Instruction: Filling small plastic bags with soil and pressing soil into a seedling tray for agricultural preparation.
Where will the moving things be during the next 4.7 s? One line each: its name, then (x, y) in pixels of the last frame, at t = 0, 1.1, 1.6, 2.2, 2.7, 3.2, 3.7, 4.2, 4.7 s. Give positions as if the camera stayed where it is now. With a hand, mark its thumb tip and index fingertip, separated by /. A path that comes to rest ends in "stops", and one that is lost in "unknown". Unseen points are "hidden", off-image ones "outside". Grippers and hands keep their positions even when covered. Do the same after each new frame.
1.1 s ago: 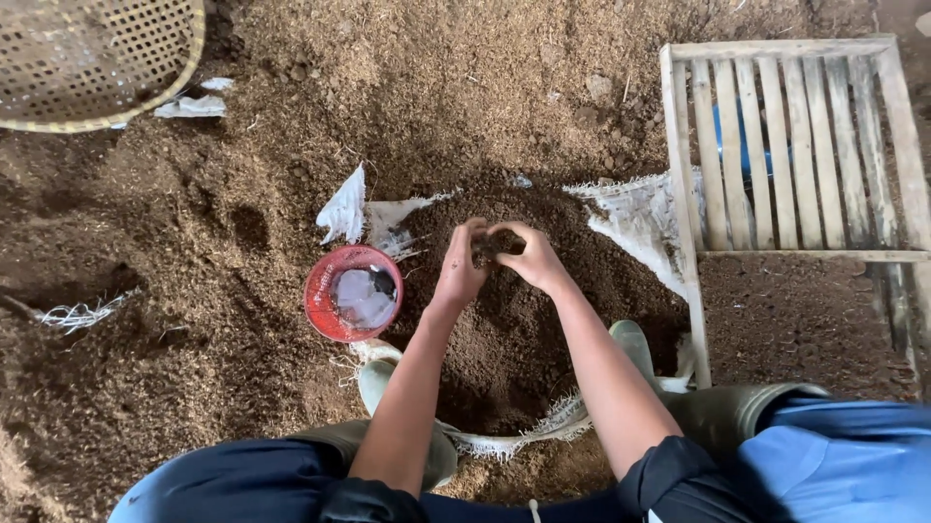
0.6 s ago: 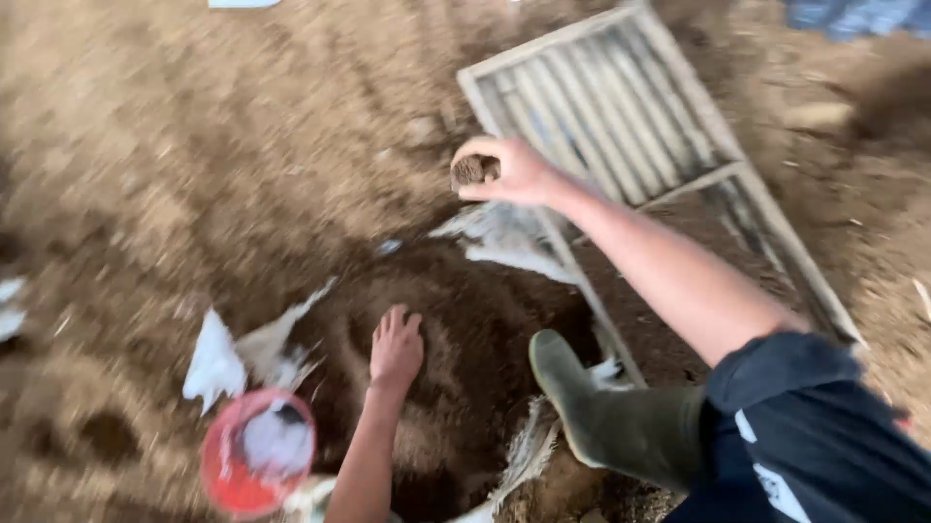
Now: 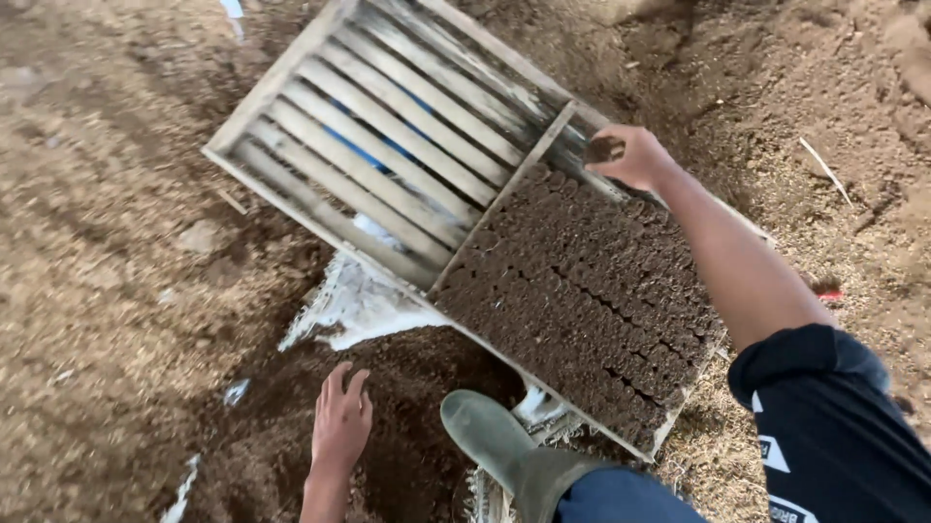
small soil-filled plastic bag: (604, 150) hidden hidden hidden hidden hidden (627, 152) (641, 146) (633, 150)
left hand: (363, 399)/(365, 374) (526, 219)/(532, 207) (535, 229)/(535, 198) (531, 233)/(535, 202) unknown
right hand: (593, 174)/(592, 150) (615, 141)/(614, 145) (607, 149)/(610, 157) (607, 149)/(607, 155) (617, 148)/(614, 152) (606, 147)/(608, 152) (618, 134)/(615, 144) (621, 147)/(624, 147) (615, 156)/(612, 152)

